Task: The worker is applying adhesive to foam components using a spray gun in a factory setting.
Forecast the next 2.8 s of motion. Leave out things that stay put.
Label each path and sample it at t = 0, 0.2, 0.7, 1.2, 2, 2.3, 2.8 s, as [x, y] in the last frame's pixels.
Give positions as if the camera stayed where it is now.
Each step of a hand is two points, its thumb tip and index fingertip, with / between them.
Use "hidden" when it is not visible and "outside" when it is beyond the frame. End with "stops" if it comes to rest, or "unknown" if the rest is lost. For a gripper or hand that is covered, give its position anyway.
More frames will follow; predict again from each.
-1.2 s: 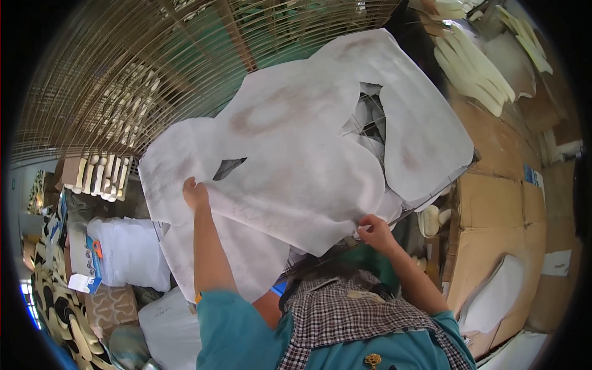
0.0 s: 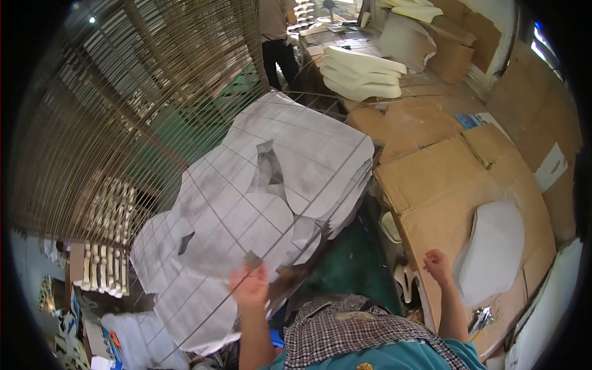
wire drying rack shelf: [231, 190] [331, 190] stops
metal spray gun with hoses: [481, 319] [481, 319] [483, 312] [495, 346] outside outside outside
left hand: [232, 271]/[243, 261] [295, 273]/[304, 269] [395, 260]/[395, 258] [484, 346]/[498, 340] [415, 271]/[418, 267] [399, 270]/[401, 267] [415, 270]/[416, 267]
right hand: [426, 259]/[426, 256] [467, 272]/[471, 267] [468, 323]/[483, 317] [472, 339]/[485, 331] outside outside outside

